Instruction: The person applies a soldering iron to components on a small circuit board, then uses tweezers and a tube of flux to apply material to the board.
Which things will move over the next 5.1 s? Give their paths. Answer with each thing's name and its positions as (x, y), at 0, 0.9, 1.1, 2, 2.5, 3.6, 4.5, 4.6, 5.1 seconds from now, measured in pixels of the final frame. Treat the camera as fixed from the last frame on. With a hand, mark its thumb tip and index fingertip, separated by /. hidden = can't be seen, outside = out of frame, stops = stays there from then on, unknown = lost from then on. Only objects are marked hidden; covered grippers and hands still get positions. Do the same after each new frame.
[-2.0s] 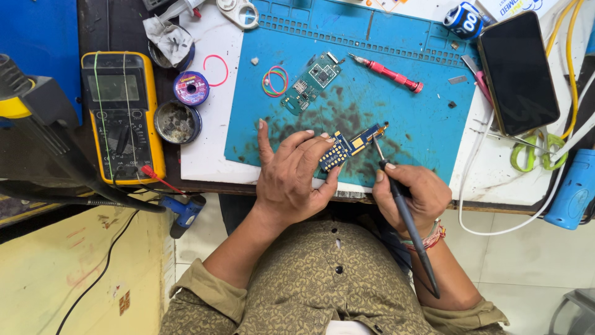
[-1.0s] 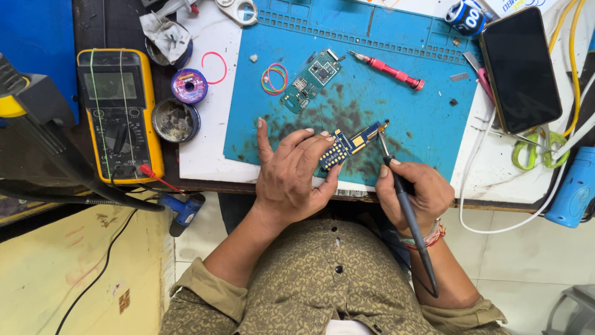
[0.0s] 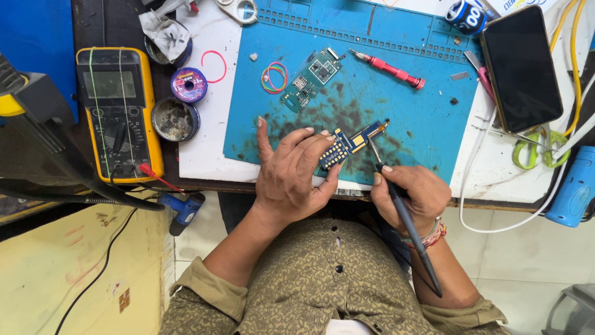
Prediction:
dark gray soldering iron: (400, 205) (405, 201) (406, 202) (392, 203) (391, 203) stops
left hand: (336, 164)/(328, 136) (352, 179)/(329, 140) (357, 191)/(341, 149) (361, 191)/(350, 163) stops
right hand: (381, 174)/(388, 170) (387, 173)/(399, 167) (387, 172)/(400, 167) (368, 171)/(377, 167) (366, 173)/(375, 167) (365, 171)/(373, 167) stops

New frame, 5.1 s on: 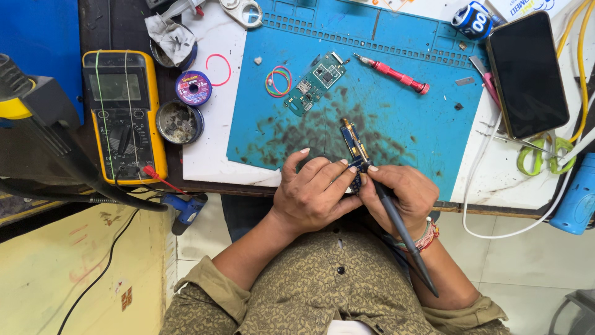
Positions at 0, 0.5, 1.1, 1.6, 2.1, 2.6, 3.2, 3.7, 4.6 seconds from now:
dark gray soldering iron: (389, 207) (388, 206) (387, 206) (387, 205) (386, 205) (386, 205) (385, 204) (384, 204) (406, 206)
right hand: (364, 176)/(373, 170) (363, 175)/(372, 170) (362, 175)/(371, 168) (361, 174)/(371, 167) (360, 173)/(370, 166) (360, 175)/(368, 166) (359, 174)/(368, 165) (358, 173)/(367, 164) (382, 168)/(393, 162)

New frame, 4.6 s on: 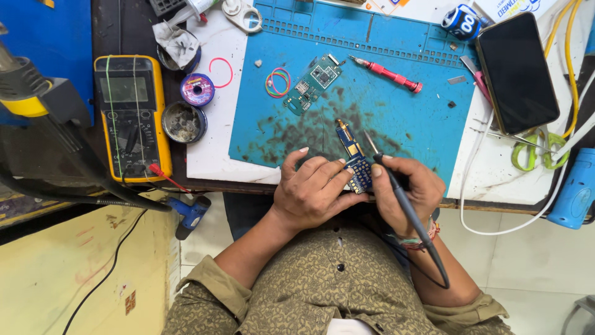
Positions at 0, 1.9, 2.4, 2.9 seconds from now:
left hand: (364, 196)/(349, 171) (265, 183)/(228, 133) (279, 185)/(224, 147) (265, 174)/(231, 156)

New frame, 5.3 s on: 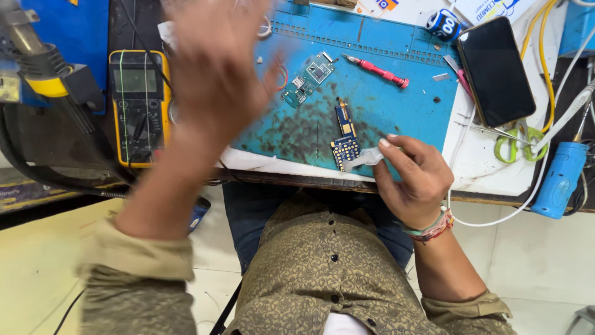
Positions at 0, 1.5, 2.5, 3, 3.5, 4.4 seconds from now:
metal tweezers: (491, 129) (431, 147) (381, 155) stops
scrap of white tissue: (365, 158) (462, 171) hidden hidden hidden hidden
right hand: (378, 156)/(383, 140) (446, 147)/(450, 148) (373, 161)/(379, 146) stops

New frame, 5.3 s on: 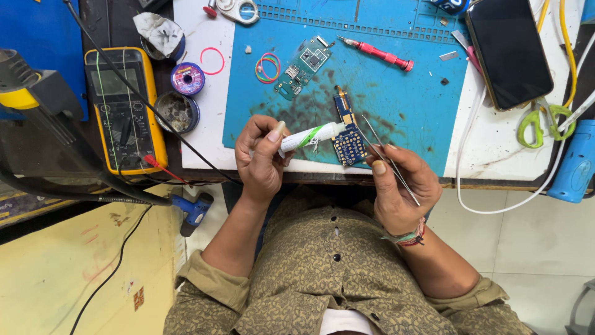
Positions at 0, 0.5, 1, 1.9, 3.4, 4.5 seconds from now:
white flux syringe with green label: (304, 137) (304, 138) (304, 139) (304, 140) (300, 101) (300, 101)
metal tweezers: (389, 162) (383, 165) (383, 164) (387, 163) (377, 144) (374, 152)
left hand: (274, 132)/(279, 134) (274, 132)/(279, 134) (276, 133)/(280, 136) (277, 133)/(280, 135) (351, 160)/(337, 122) (331, 149)/(329, 125)
right hand: (380, 164)/(389, 148) (376, 166)/(383, 151) (375, 162)/(382, 149) (380, 161)/(387, 147) (368, 142)/(371, 125) (371, 154)/(368, 140)

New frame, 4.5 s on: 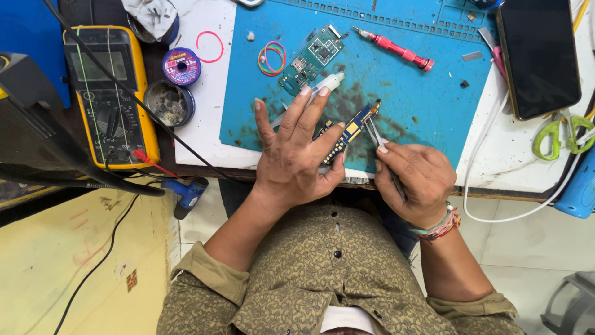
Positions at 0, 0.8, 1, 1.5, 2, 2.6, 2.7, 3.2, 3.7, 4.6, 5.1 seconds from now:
white flux syringe with green label: (311, 98) (311, 98) (311, 98) (311, 98) (311, 98) (311, 98) (314, 105) (449, 129) (400, 115) (388, 112) (426, 23)
metal tweezers: (385, 156) (385, 156) (383, 159) (384, 158) (384, 158) (421, 128) (435, 95) (445, 95) (445, 95) (445, 95) hidden
right hand: (383, 161)/(383, 148) (382, 163)/(380, 148) (381, 164)/(379, 150) (381, 163)/(379, 149) (383, 158)/(382, 146) (402, 145)/(415, 127) (397, 145)/(420, 122) (400, 132)/(416, 117) (368, 127)/(381, 111) (361, 127)/(371, 116) (405, 60)/(423, 39)

